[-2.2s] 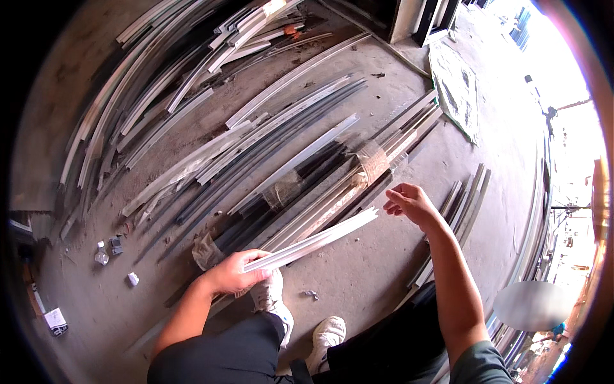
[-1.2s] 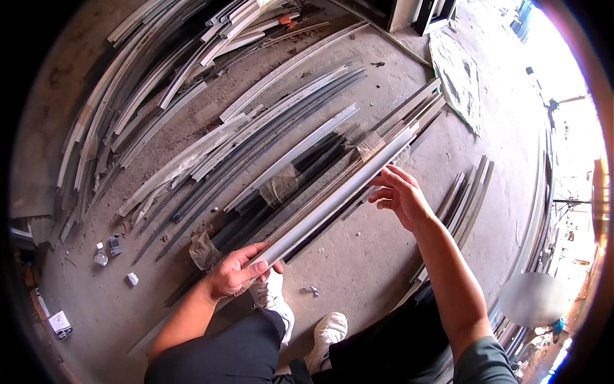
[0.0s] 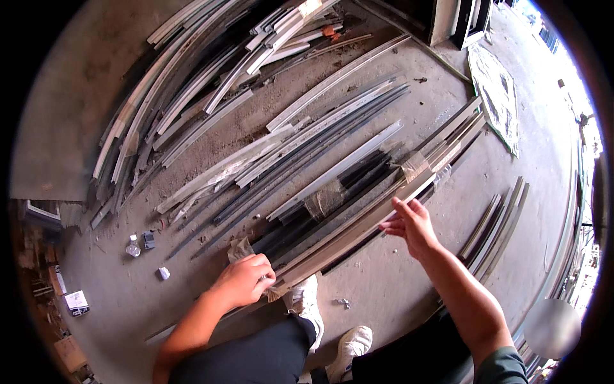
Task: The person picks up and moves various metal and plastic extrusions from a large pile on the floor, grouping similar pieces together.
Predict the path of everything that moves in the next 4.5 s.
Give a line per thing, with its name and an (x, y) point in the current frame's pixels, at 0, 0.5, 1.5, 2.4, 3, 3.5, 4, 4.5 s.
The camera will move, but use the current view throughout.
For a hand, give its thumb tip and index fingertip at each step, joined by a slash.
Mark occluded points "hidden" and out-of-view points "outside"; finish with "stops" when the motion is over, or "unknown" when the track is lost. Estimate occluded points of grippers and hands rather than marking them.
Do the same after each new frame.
wide white metal extrusion: (367, 221) (381, 225) stops
long silver channel extrusion: (336, 77) (336, 77) (351, 68) (517, 179) (491, 259) (499, 261) stops
short gray metal bar: hidden hidden hidden hidden (265, 173) (247, 165) (450, 168) (484, 281)
left hand: (272, 281)/(270, 277) (327, 278)/(323, 232) (283, 125)/(275, 113) (497, 240)/(488, 202) (250, 153)/(248, 137) (254, 171)/(250, 158) (443, 194)/(465, 175) (464, 338)/(498, 285)
right hand: (397, 196)/(394, 203) (366, 214)/(365, 231) (402, 284)/(402, 279) (514, 201)/(505, 192) (449, 312)/(461, 305) (504, 266)/(510, 254) (458, 212)/(478, 186) (470, 298)/(471, 301)

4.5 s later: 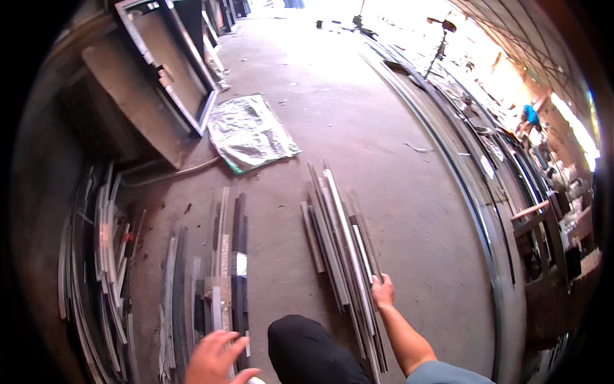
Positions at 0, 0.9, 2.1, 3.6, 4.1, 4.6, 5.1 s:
left hand: (260, 372)/(246, 335) (281, 343)/(268, 329) unknown
right hand: (374, 278)/(382, 275) (296, 381)/(282, 362) outside outside outside outside outside

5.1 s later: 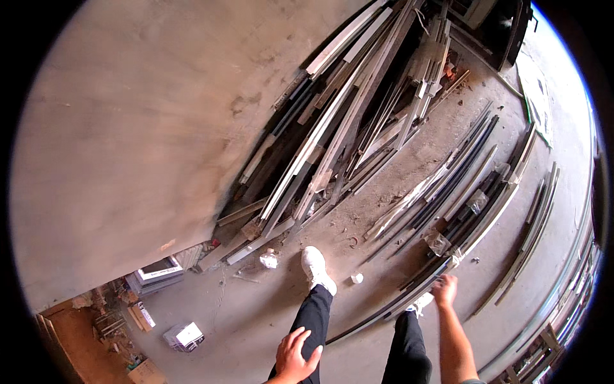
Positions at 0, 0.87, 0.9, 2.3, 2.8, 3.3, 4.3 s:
small dark metal scrap: (442, 282) (513, 263) stops
long narrow white extrusion: (346, 125) (346, 125) (346, 125) (391, 114) (446, 153) (487, 198) (508, 207)
left hand: (322, 348)/(310, 330) (319, 342)/(310, 329) (319, 340)/(310, 328) (329, 254)/(328, 269) (362, 286)/(355, 296) (381, 308)/(374, 308) (420, 301)/(410, 295)
right hand: (441, 285)/(443, 279) (372, 304)/(377, 297) (369, 305)/(375, 299) (362, 334)/(366, 328) (371, 327)/(373, 320) (401, 309)/(400, 298) (410, 317)/(410, 308)

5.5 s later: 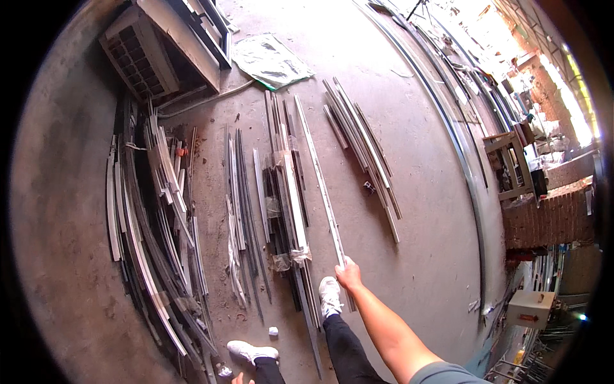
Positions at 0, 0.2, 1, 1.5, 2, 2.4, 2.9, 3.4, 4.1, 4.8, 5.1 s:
long narrow white extrusion: (323, 192) (322, 197) (302, 201) stops
short white channel extrusion: hidden hidden hidden (197, 272) (197, 272) (197, 272) (201, 247) (219, 228) (227, 221) (226, 202) (222, 202)
left hand: (253, 381)/(241, 372) outside outside outside outside (216, 347)/(212, 342) (213, 281)/(204, 276) (218, 257)/(214, 257) (225, 238)/(226, 240) (215, 242)/(218, 244) (216, 243)/(219, 246)
right hand: (337, 266)/(340, 258) (332, 273)/(337, 266) (332, 320)/(334, 311) (316, 338)/(320, 328) (238, 378)/(238, 367) (251, 354)/(254, 347) (219, 277)/(219, 275) (205, 222)/(205, 219) (220, 230)/(228, 231) (220, 209)/(219, 214) (217, 209)/(216, 214)

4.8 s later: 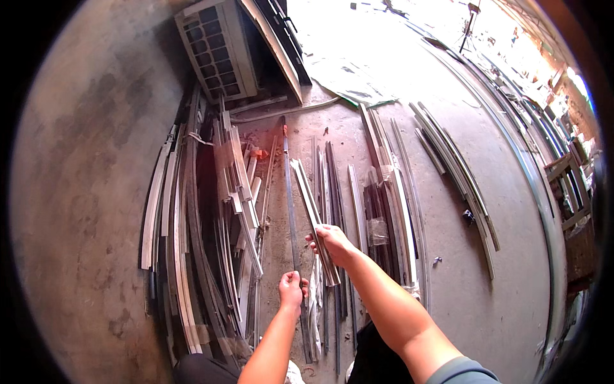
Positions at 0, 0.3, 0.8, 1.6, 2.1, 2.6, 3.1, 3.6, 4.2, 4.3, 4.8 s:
short white channel extrusion: (315, 223) (310, 222) (356, 223) (365, 204) (393, 190) (420, 176) stops
long thin gray strip: (293, 230) (293, 229) (301, 233) (301, 223) (294, 224) (311, 229) (354, 226) (355, 228) (365, 220) stops
taped bundle of white extrusions: (233, 173) (233, 173) (233, 173) (233, 173) (233, 173) (233, 173) (233, 173) (233, 173) (239, 171) (241, 171) (264, 185)
left hand: (296, 271)/(298, 274) (296, 273)/(299, 277) (300, 285)/(296, 278) (308, 283)/(305, 279) (292, 282)/(289, 278) (305, 279)/(302, 271) (329, 277)/(321, 263) (284, 262)/(268, 252) (262, 254)/(252, 252) (262, 251)/(258, 252) (278, 272)/(271, 280)
right hand: (315, 226)/(311, 233) (311, 225)/(307, 231) (352, 235)/(360, 229) (370, 223)/(378, 210) (453, 178)/(465, 165) (295, 239)/(306, 232) (341, 224)/(347, 213) (346, 228)/(351, 217) (327, 243)/(330, 234) (328, 242)/(331, 234) (315, 237)/(316, 229)

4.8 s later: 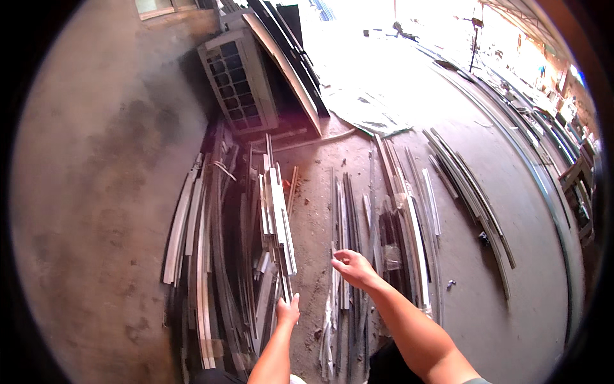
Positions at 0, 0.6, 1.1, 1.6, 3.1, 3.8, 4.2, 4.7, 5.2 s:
taped bundle of white extrusions: (275, 213) (327, 251) (327, 249) (325, 248) (304, 254) (301, 249) (300, 250) (327, 249) (330, 251)
left hand: (287, 296)/(281, 304) (326, 348)/(313, 351) (329, 351)/(322, 354) (332, 351)/(324, 357) (314, 355)/(315, 359) (307, 355)/(307, 362) (303, 351)/(299, 358) (316, 353)/(306, 355) (324, 348)/(318, 355)
right hand: (322, 262)/(324, 254) (335, 246)/(336, 245) (335, 246)/(336, 245) (332, 246)/(333, 246) (325, 246)/(326, 247) (326, 248)/(328, 247) (329, 248)/(332, 246) (334, 245)/(335, 246) (349, 245)/(350, 245)

